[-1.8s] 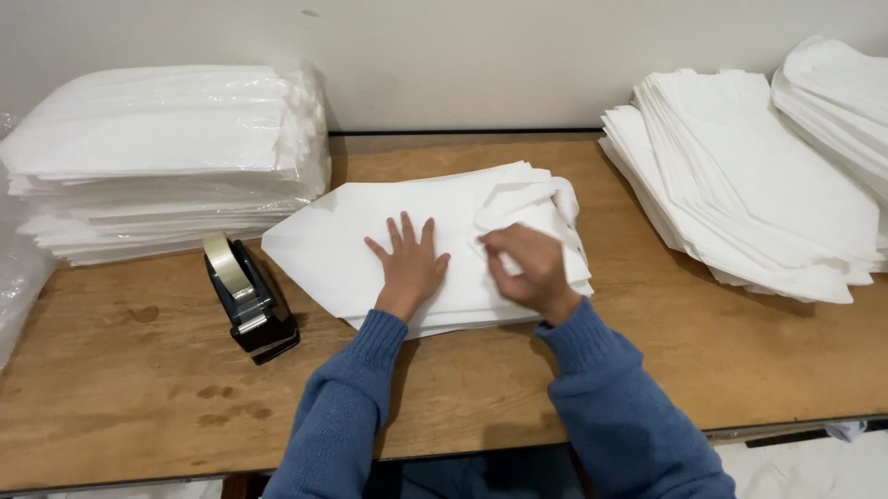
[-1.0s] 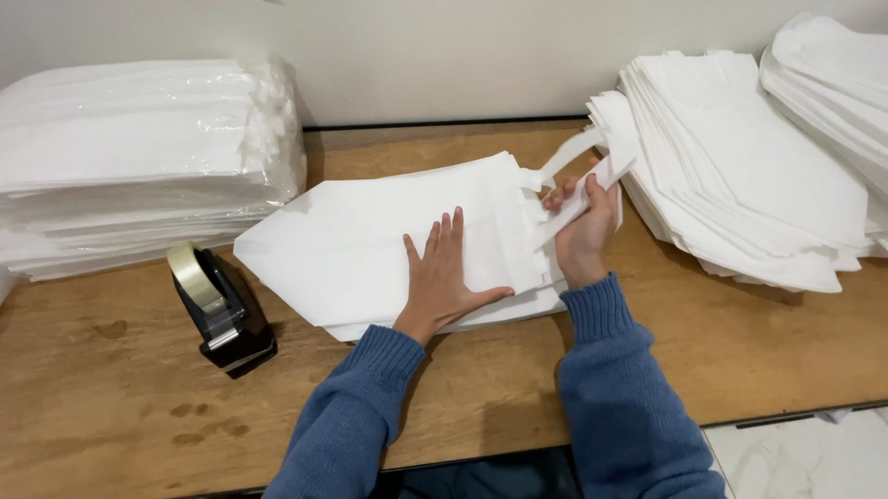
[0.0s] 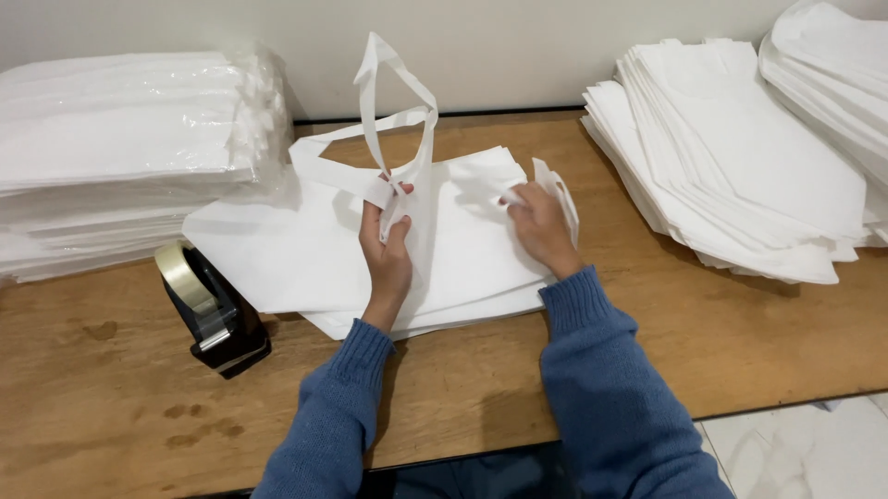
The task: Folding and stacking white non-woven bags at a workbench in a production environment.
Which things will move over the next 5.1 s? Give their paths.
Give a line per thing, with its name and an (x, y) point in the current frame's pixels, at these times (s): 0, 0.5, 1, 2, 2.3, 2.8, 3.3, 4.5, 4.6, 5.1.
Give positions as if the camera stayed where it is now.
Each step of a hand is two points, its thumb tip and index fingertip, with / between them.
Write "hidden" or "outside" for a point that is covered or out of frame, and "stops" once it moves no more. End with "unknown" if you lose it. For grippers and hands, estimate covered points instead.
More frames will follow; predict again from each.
stack of white non-woven bags: (382, 252) (394, 249) (398, 248) (405, 250) (393, 252) (384, 250) (386, 247) stops
left hand: (403, 219)/(387, 176) (580, 274)/(532, 228) (560, 272)/(532, 219) (568, 271)/(529, 190) (476, 188)/(457, 173) (456, 177)/(453, 174) (470, 197)/(458, 202) (415, 213)/(428, 202) (382, 205)/(395, 184) (314, 181)/(308, 163)
right hand: (508, 206)/(502, 197) (585, 163)/(562, 178) (570, 170)/(565, 167) (555, 186)/(543, 171) (544, 214)/(542, 201) (500, 265)/(499, 230) (522, 210)/(532, 178) (538, 212)/(535, 186) (540, 212)/(533, 186) (534, 218)/(522, 176)

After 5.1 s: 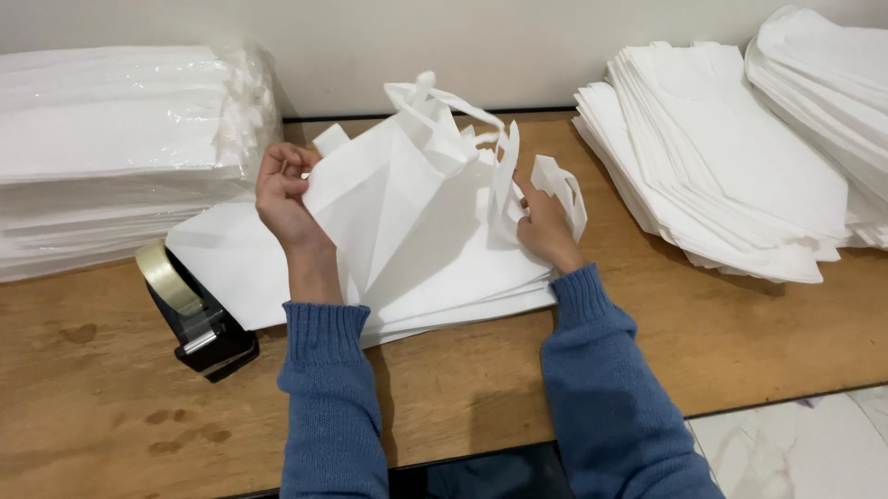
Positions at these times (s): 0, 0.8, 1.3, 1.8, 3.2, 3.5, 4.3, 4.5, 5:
stack of white non-woven bags: (377, 247) (388, 249) (395, 249) (395, 247) (394, 250) (393, 251) (401, 251) (397, 251) (393, 249)
left hand: (299, 182)/(293, 164) (525, 242)/(501, 222) (536, 288)/(516, 205) (535, 271)/(521, 208) (514, 253)/(526, 215) (473, 211)/(475, 176) (546, 252)/(531, 212) (519, 264)/(530, 215) (474, 220)/(473, 176)
right hand: (524, 220)/(512, 178) (513, 210)/(524, 180) (523, 194)/(524, 180) (552, 169)/(525, 182) (524, 195)/(522, 183) (531, 237)/(544, 233) (526, 204)/(534, 185) (526, 191)/(528, 184) (528, 247)/(541, 238)

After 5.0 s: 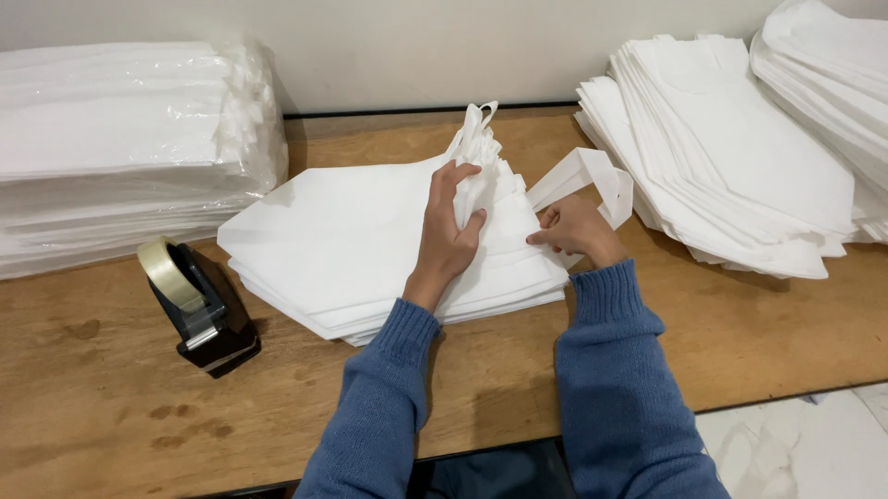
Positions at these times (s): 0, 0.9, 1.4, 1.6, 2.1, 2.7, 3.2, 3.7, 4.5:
left hand: (478, 216)/(477, 171) (526, 256)/(531, 204) (478, 232)/(483, 175) (481, 235)/(486, 182) (519, 242)/(516, 198) (541, 256)/(527, 200) (486, 226)/(489, 180) (503, 235)/(507, 191) (498, 241)/(513, 192)
right hand: (532, 243)/(545, 234) (537, 192)/(531, 180) (540, 230)/(553, 228) (539, 238)/(551, 237) (525, 210)/(522, 194) (530, 192)/(525, 185) (525, 243)/(543, 247) (522, 214)/(529, 198) (527, 220)/(536, 215)

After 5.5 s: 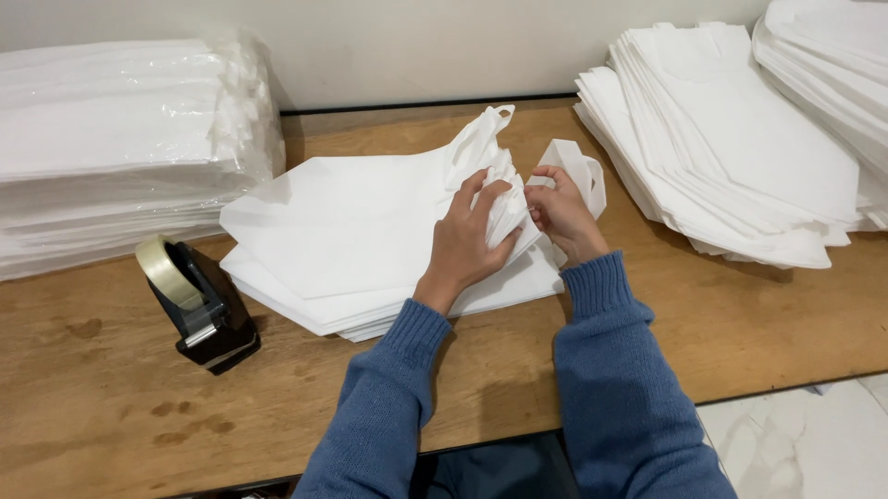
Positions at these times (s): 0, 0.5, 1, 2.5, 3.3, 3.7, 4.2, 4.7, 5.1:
stack of white non-woven bags: (394, 236) (394, 236) (394, 236) (392, 236) (376, 238) (372, 239) (408, 240) (414, 239) (420, 243)
left hand: (516, 235)/(510, 189) (530, 248)/(518, 193) (516, 238)/(506, 190) (520, 237)/(508, 188) (435, 192)/(406, 154) (408, 181)/(373, 148) (550, 286)/(558, 236) (358, 173)/(322, 158) (308, 268)/(253, 217)
right hand: (525, 201)/(535, 173) (529, 195)/(536, 173) (526, 196)/(533, 172) (527, 200)/(526, 187) (513, 200)/(518, 174) (498, 219)/(495, 204) (556, 184)/(551, 209) (513, 213)/(535, 219) (508, 222)/(539, 208)

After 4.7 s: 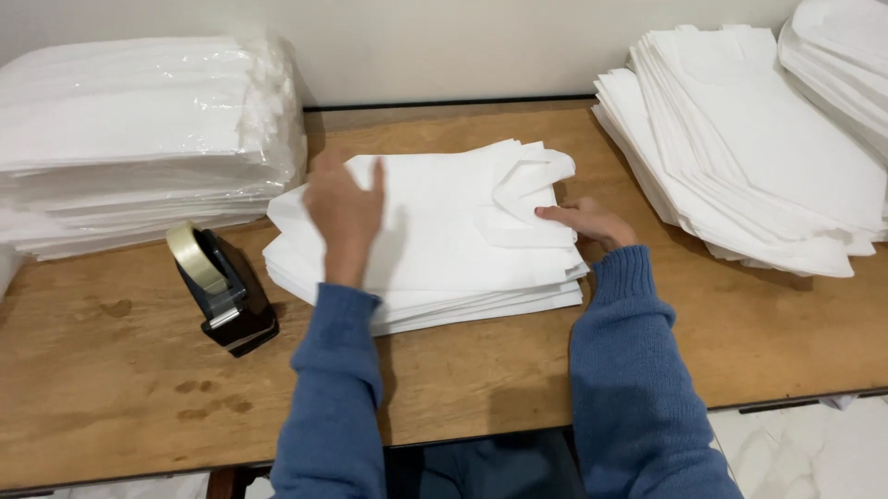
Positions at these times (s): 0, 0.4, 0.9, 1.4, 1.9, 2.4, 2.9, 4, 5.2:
stack of white non-woven bags: (430, 233) (437, 237) (445, 244) (476, 187) (477, 187) (463, 174) (463, 168) (460, 169) (469, 171)
left hand: (378, 167)/(344, 151) (327, 258)/(276, 207) (337, 289)/(310, 255) (347, 240)/(313, 197) (351, 223)/(327, 196) (325, 208)/(272, 162) (314, 206)/(272, 165) (333, 207)/(324, 199) (350, 219)/(342, 205)
right hand: (529, 210)/(551, 217) (523, 219)/(555, 207) (558, 235)/(565, 207) (575, 216)/(597, 206) (559, 246)/(585, 223) (568, 245)/(588, 223) (565, 244)/(582, 222) (552, 246)/(563, 227) (585, 259)/(587, 241)

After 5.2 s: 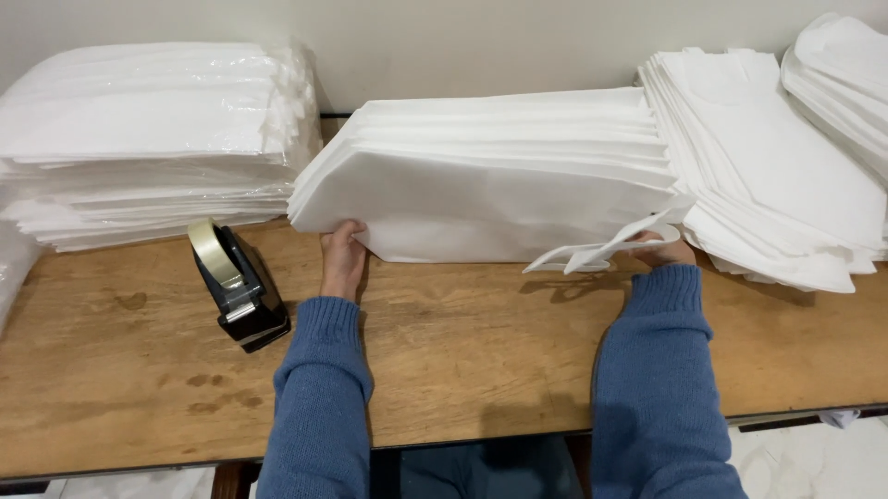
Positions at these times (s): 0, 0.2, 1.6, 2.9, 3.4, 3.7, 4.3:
stack of white non-woven bags: (483, 180) (485, 180) (452, 190) (460, 176) (456, 150) (457, 142) (457, 142)
left hand: (367, 222)/(359, 208) (368, 221)/(358, 207) (375, 213)/(360, 218) (365, 203)/(352, 204) (397, 215)/(375, 210) (398, 219)/(382, 211) (400, 224)/(384, 213)
right hand: (593, 269)/(595, 252) (589, 266)/(590, 250) (535, 231)/(540, 188) (472, 247)/(471, 245) (469, 220)/(467, 214) (464, 210)/(463, 204) (524, 198)/(524, 203)

